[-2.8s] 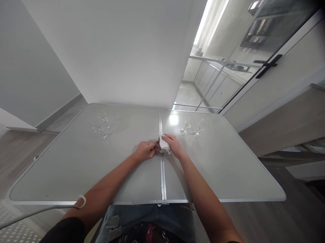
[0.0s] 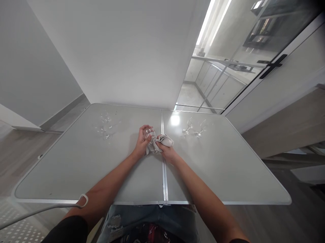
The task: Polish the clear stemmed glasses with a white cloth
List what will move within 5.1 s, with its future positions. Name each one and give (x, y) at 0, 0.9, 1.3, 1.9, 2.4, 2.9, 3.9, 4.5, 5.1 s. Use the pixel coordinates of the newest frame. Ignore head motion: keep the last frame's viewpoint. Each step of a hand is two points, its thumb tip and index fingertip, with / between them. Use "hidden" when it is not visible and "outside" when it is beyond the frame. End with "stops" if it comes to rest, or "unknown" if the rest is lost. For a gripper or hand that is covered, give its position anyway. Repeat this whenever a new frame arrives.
left hand: (151, 135)/(148, 127) (151, 135)/(154, 128) (154, 139)/(155, 129) (147, 133)/(150, 126) (151, 137)/(153, 128) (152, 136)/(151, 127) (152, 139)/(152, 128) (152, 139)/(155, 129) (153, 137)/(150, 128)
right hand: (156, 142)/(157, 140) (159, 141)/(157, 142) (158, 143)/(159, 134) (171, 133)/(158, 136) (158, 147)/(156, 139) (156, 148)/(156, 140) (157, 144)/(156, 141) (157, 146)/(155, 143) (158, 146)/(156, 135)

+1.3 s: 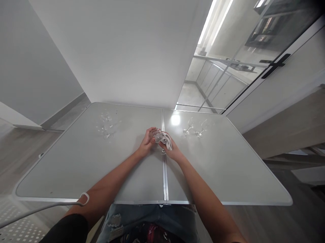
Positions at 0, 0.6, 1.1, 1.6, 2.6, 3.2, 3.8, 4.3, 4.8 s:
white cloth: (166, 140) (162, 140) (158, 145) (158, 144) (159, 147) (157, 148) (158, 142) (157, 142) (169, 135)
clear stemmed glass: (157, 138) (155, 135) (155, 135) (154, 135) (154, 136) (155, 137) (151, 134) (151, 135) (150, 133)
left hand: (155, 139)/(156, 129) (148, 133)/(150, 126) (152, 137)/(154, 128) (152, 136)/(152, 127) (152, 138)/(152, 128) (153, 139)/(156, 129) (153, 136)/(150, 128) (153, 137)/(151, 128) (147, 134)/(145, 125)
right hand: (159, 142)/(159, 133) (172, 133)/(159, 136) (158, 147)/(157, 139) (156, 148)/(156, 140) (158, 144)/(156, 141) (158, 146)/(156, 143) (158, 146)/(156, 135) (157, 146)/(155, 137) (169, 132)/(169, 130)

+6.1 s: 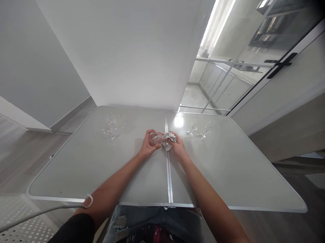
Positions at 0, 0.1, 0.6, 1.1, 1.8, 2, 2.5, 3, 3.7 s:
white cloth: (169, 140) (169, 142) (168, 143) (172, 139) (172, 142) (174, 138) (175, 142) (168, 144) (185, 137)
clear stemmed glass: (158, 139) (158, 139) (158, 140) (161, 144) (162, 144) (161, 143) (158, 138) (158, 138) (186, 132)
left hand: (161, 145)/(155, 133) (161, 146)/(155, 133) (161, 146)/(156, 134) (165, 153)/(162, 140) (165, 153)/(161, 140) (165, 151)/(160, 139) (161, 144)/(154, 132) (162, 144)/(155, 131) (160, 142)/(156, 132)
right hand: (167, 138)/(169, 133) (167, 138)/(167, 136) (166, 139)/(164, 138) (167, 140)/(170, 139) (169, 139)/(171, 139) (172, 140)/(172, 136) (175, 145)/(171, 141) (163, 144)/(161, 139) (183, 134)/(180, 131)

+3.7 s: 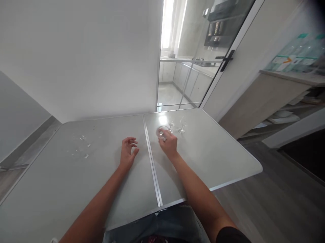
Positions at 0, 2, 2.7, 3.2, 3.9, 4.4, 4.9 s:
white cloth: (163, 138) (190, 161) (148, 149) (146, 154) (149, 152) (149, 154) (148, 155)
clear stemmed glass: (162, 132) (193, 125) stops
clear stemmed glass: (81, 151) (81, 151) (133, 144) (140, 150) (139, 153) stops
left hand: (139, 149)/(133, 139) (81, 156)/(60, 158) (135, 149)/(130, 138) (143, 153)/(142, 144) (135, 148)/(144, 150) (138, 153)/(145, 152) (138, 154)/(145, 152)
right hand: (160, 135)/(158, 133) (192, 156)/(191, 153) (148, 141)/(149, 141) (147, 150)/(144, 138) (150, 142)/(147, 136) (149, 145)/(143, 141) (148, 145)/(143, 140)

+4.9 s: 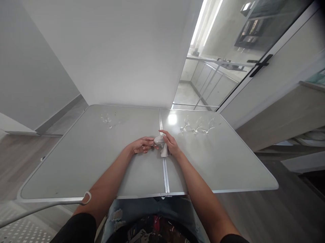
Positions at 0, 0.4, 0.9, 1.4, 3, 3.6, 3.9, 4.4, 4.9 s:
white cloth: (162, 145) (165, 143) (164, 146) (166, 144) (160, 136) (162, 144) (167, 142) (160, 142) (167, 140)
clear stemmed glass: (153, 143) (157, 142) (156, 144) (159, 143) (154, 134) (160, 144) (162, 143) (160, 143) (161, 139)
left hand: (154, 142)/(159, 143) (154, 142)/(160, 140) (154, 143)/(161, 142) (155, 144)/(161, 141) (154, 136)/(149, 138) (155, 147)/(156, 150) (157, 146)/(155, 148) (155, 146)/(154, 147) (158, 144)/(151, 143)
right hand: (164, 136)/(159, 131) (168, 134)/(164, 130) (165, 136)/(160, 133) (168, 134)/(165, 133) (163, 138)/(164, 126) (164, 139)/(161, 137) (168, 134)/(164, 135) (163, 141)/(160, 138) (168, 132)/(165, 131)

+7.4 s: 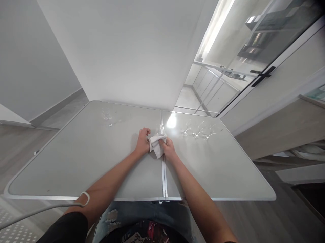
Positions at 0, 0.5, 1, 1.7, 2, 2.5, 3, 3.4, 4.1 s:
white cloth: (157, 145) (155, 149) (156, 151) (152, 153) (153, 149) (153, 151) (155, 151) (156, 150) (158, 151)
left hand: (155, 141)/(152, 135) (153, 136)/(153, 127) (150, 134)/(154, 128) (145, 135)/(152, 128) (148, 136)/(152, 127) (149, 137)/(154, 129) stops
right hand: (159, 139)/(157, 139) (155, 143)/(155, 143) (158, 140)/(155, 144) (152, 147)/(152, 147) (155, 144)/(153, 142) (155, 146)/(155, 147) (156, 144)/(155, 146) (158, 142)/(156, 144) (157, 145)/(156, 145)

